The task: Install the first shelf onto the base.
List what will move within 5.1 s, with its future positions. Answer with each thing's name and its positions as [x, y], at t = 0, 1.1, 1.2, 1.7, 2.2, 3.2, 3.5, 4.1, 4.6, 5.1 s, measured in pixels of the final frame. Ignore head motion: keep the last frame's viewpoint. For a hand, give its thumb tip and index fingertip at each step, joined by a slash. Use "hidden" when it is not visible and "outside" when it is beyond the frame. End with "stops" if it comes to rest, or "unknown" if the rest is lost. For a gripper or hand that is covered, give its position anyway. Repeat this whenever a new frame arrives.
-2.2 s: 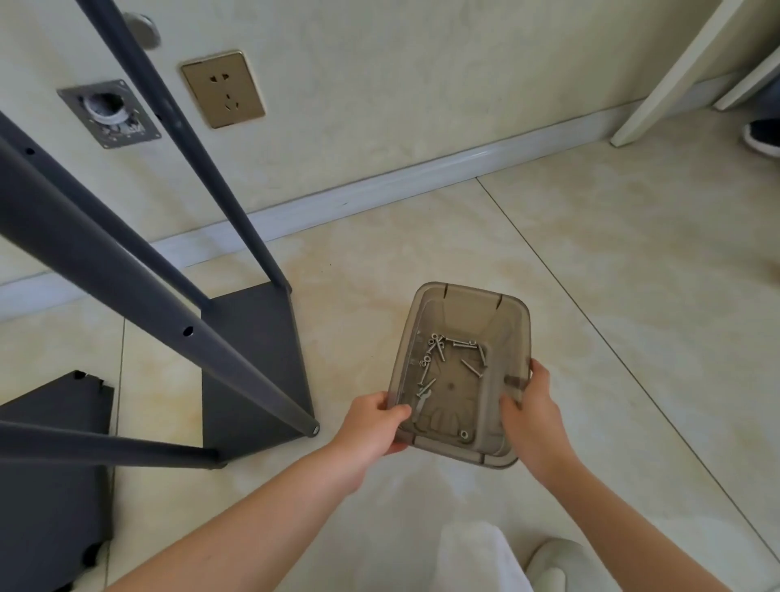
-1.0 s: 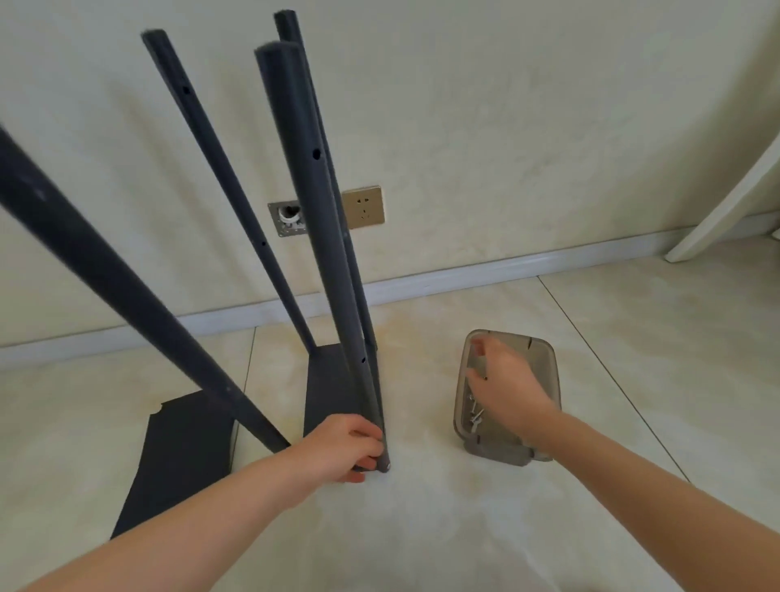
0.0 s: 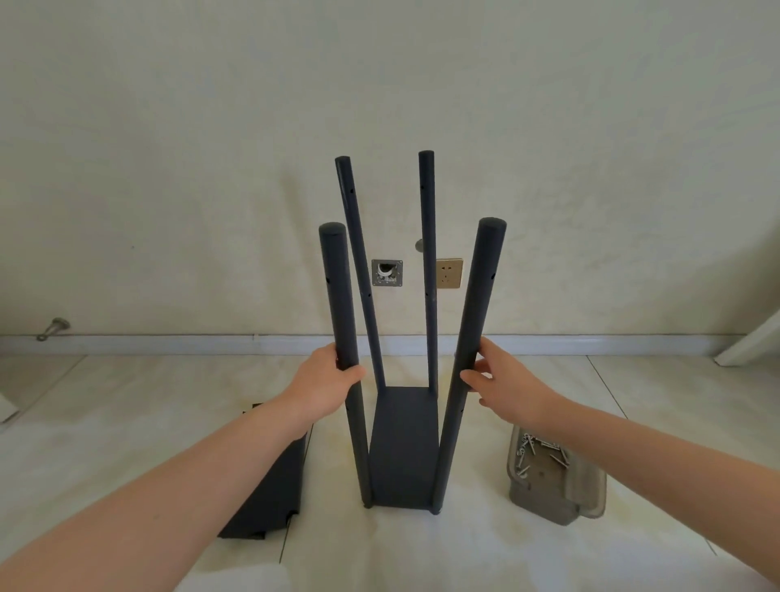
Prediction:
black rack base with four poles: [405, 372] [387, 402] [387, 400] [395, 398] [397, 405] [431, 389] [426, 386] [428, 392] [424, 431] [424, 431]
left hand: [362, 363]/[354, 350] [304, 399]/[295, 389] [312, 415]/[301, 401] [405, 432]/[403, 378] [396, 400]/[386, 409] [371, 343]/[358, 352] [364, 344]/[352, 346] [345, 370]/[339, 360] [261, 455]/[263, 454] [219, 525]/[214, 515]
right hand: [461, 368]/[457, 347] [422, 406]/[418, 392] [456, 383]/[456, 372] [486, 324]/[518, 293] [516, 333]/[521, 302] [551, 359]/[561, 332] [539, 345]/[549, 315] [526, 397]/[538, 409] [404, 483]/[408, 493] [309, 524]/[310, 534]

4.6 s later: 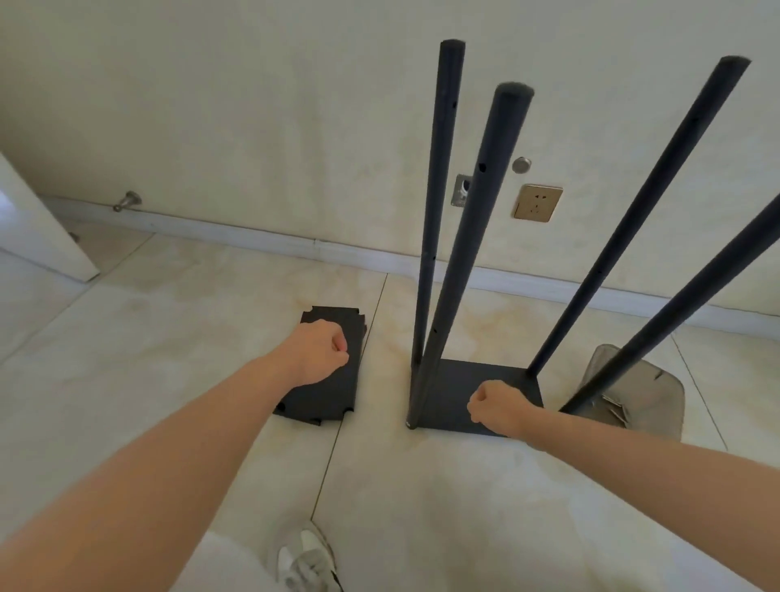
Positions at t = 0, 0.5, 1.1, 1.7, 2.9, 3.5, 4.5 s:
black notched shelf panel: [327, 372] [327, 372] [319, 360] [332, 340] [541, 261] [604, 151] outside
left hand: [342, 350]/[344, 349] [286, 404]/[280, 396] [295, 402]/[280, 398] [323, 399]/[325, 401] [369, 227]/[363, 204] [422, 143]/[417, 136] outside
right hand: [476, 404]/[476, 414] [367, 421]/[367, 430] [339, 400]/[350, 408] [362, 354]/[371, 345] [756, 243]/[764, 210] outside outside

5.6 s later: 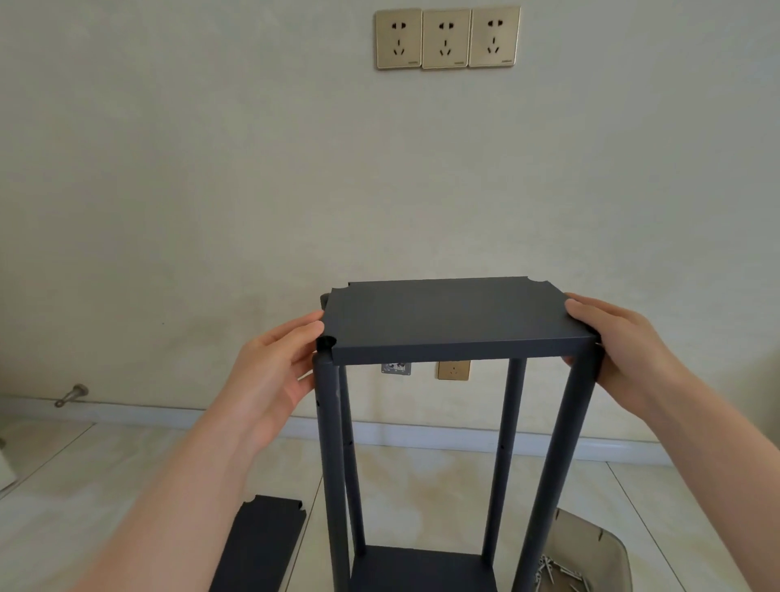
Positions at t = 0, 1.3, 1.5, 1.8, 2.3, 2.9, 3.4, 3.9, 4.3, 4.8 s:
black notched shelf panel: [451, 316] [440, 338] [436, 334] [439, 331] [437, 330] [438, 330] [439, 331] [447, 342] [446, 348] [440, 372]
left hand: [321, 327]/[327, 315] [305, 327]/[315, 333] [303, 322]/[317, 330] [313, 324]/[325, 329] [309, 320]/[324, 327] [311, 327]/[325, 325] [311, 328]/[324, 328] [313, 345]/[320, 336] [324, 334]/[327, 346] [322, 374]/[326, 371]
right hand: [564, 306]/[548, 304] [572, 320]/[569, 338] [570, 323]/[564, 334] [572, 322]/[555, 326] [570, 319]/[558, 328] [577, 319]/[550, 325] [576, 322]/[549, 325] [577, 337]/[548, 332] [573, 341]/[547, 342] [574, 378]/[545, 367]

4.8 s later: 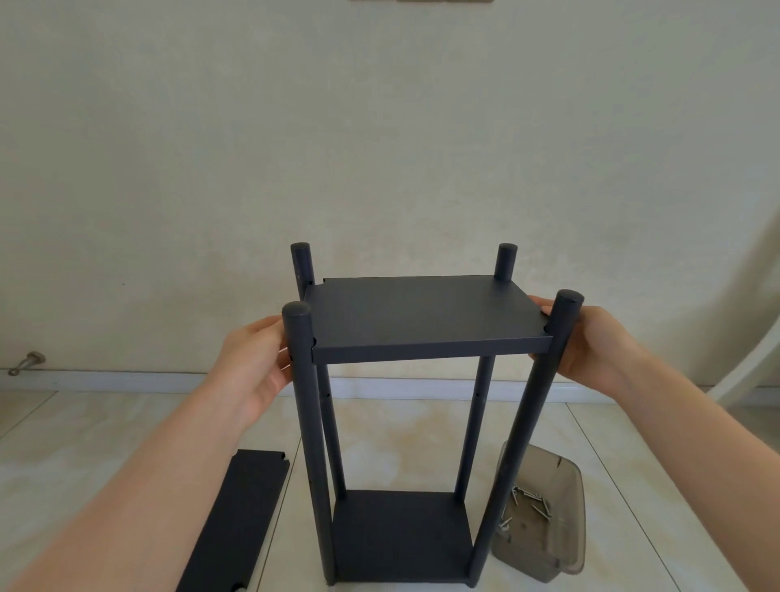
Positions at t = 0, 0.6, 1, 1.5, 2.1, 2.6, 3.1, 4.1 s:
black notched shelf panel: [422, 315] [417, 349] [414, 366] [406, 363] [391, 374] [388, 388] [386, 403] [385, 430]
left hand: [304, 320]/[308, 317] [305, 347]/[309, 342] [312, 370]/[314, 364] [288, 367]/[305, 364] [335, 387]/[323, 415] [412, 407]/[397, 401] [409, 424]/[394, 418] [404, 457]/[390, 446]
right hand: [546, 317]/[520, 308] [541, 356]/[522, 356] [521, 362]/[514, 378] [532, 383]/[503, 378] [503, 413]/[475, 403] [483, 420]/[463, 421] [476, 428]/[466, 427] [464, 459]/[466, 452]

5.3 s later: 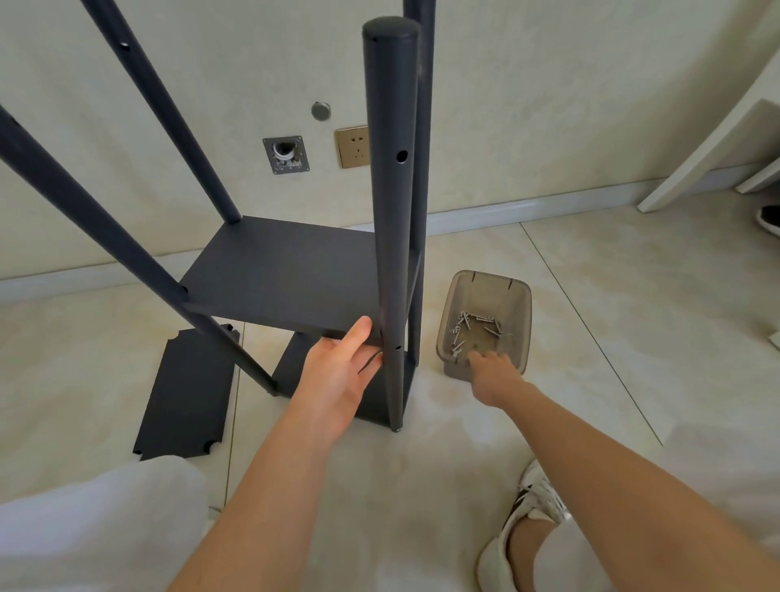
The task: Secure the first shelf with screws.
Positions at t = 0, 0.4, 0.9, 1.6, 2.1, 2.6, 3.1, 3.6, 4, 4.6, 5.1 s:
translucent plastic screw box: [485, 325] [478, 384] [468, 437] stops
black notched shelf panel: [299, 273] [299, 277] [297, 287] [300, 287] [301, 287] [298, 288] stops
silver screw: hidden hidden hidden hidden hidden hidden [405, 380] [389, 393] [391, 391] [387, 387] [386, 385]
left hand: [367, 319]/[372, 324] [368, 319]/[371, 317] [356, 336]/[365, 331] [354, 341]/[365, 348] [350, 340]/[364, 342] [351, 339]/[362, 336] [357, 339]/[357, 333] stops
right hand: [480, 377]/[476, 363] [458, 439]/[458, 433] [445, 479]/[450, 483] [443, 466]/[432, 450] [450, 477]/[444, 470] [444, 450]/[443, 444] [420, 387]/[413, 375] [401, 406]/[395, 398] [403, 404]/[398, 403] [390, 393]/[387, 394] [387, 387]/[382, 383]

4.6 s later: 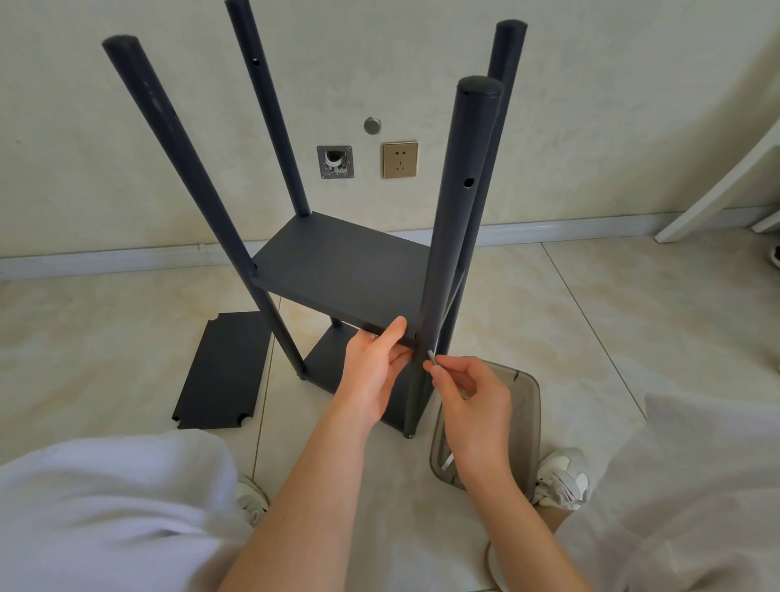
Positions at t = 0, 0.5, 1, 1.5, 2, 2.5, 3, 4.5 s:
left hand: [403, 319]/[398, 317] [401, 319]/[398, 319] [402, 320]/[398, 320] [402, 320]/[400, 320] [404, 321]/[399, 321] [402, 319]/[400, 318] [403, 316]/[399, 315] [394, 293]/[387, 298]
right hand: [434, 365]/[434, 362] [430, 360]/[428, 354] [429, 359]/[429, 353] [429, 358]/[428, 351] [430, 362]/[428, 353] [431, 357]/[432, 351] [430, 354]/[433, 348] [429, 348]/[443, 314]

